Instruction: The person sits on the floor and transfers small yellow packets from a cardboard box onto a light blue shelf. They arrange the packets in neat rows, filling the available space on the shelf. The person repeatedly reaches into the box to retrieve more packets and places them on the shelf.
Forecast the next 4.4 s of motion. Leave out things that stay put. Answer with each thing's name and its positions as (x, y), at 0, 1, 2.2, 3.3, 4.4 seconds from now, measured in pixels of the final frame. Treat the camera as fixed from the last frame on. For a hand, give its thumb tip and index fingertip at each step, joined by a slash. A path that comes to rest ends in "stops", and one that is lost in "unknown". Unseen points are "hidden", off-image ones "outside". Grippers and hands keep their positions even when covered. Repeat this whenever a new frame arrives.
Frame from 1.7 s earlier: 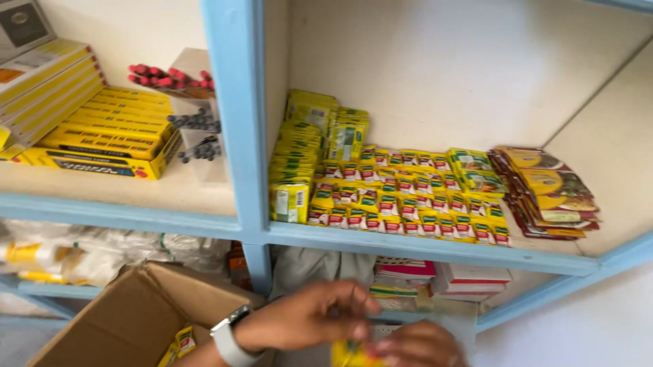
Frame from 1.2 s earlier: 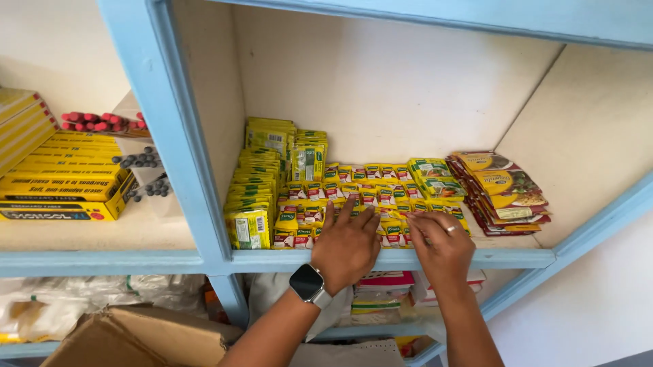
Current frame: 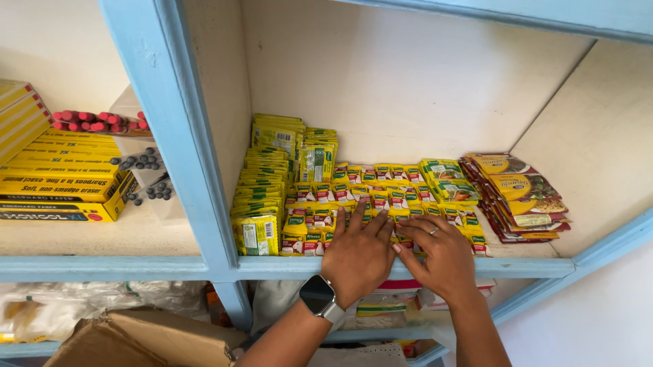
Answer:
small yellow seasoning packet: hidden hidden hidden outside (421, 215)
left hand: (393, 248)/(388, 220) outside/(137, 363) outside outside/(354, 327) (410, 246)/(405, 219)
right hand: (397, 245)/(402, 229) outside outside outside (427, 219)/(424, 212)

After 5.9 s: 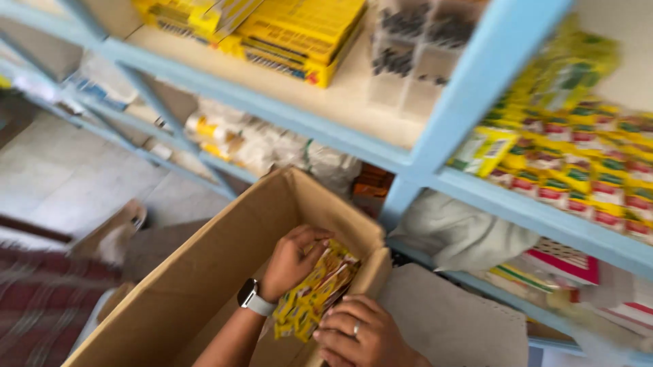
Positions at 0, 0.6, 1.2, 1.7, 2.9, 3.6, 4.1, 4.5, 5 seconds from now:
small yellow seasoning packet: hidden hidden (318, 265) (522, 305) outside hidden hidden hidden hidden
left hand: (325, 244)/(331, 238) (284, 304)/(291, 284) (326, 276)/(320, 252) (544, 309)/(527, 295) outside outside outside (535, 303)/(564, 289) (309, 242)/(312, 239)
right hand: (324, 345)/(324, 333) (325, 341)/(334, 340) (334, 340)/(339, 334) (482, 311)/(496, 319) outside outside outside outside (338, 346)/(343, 335)

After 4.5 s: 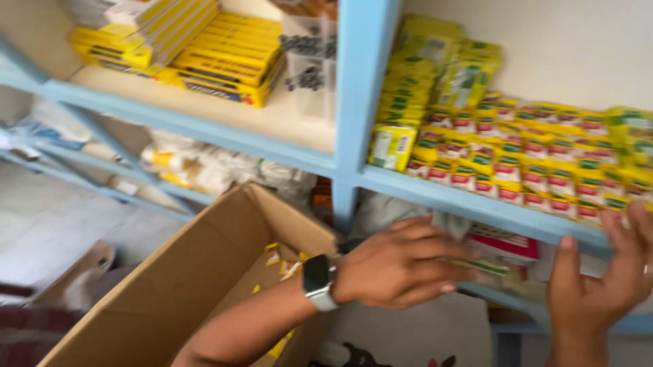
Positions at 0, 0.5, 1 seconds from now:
left hand: (447, 286)/(467, 270) (267, 267)/(271, 263) (271, 350)/(267, 330)
right hand: (562, 248)/(587, 232) (297, 364)/(302, 352) (317, 349)/(319, 345)

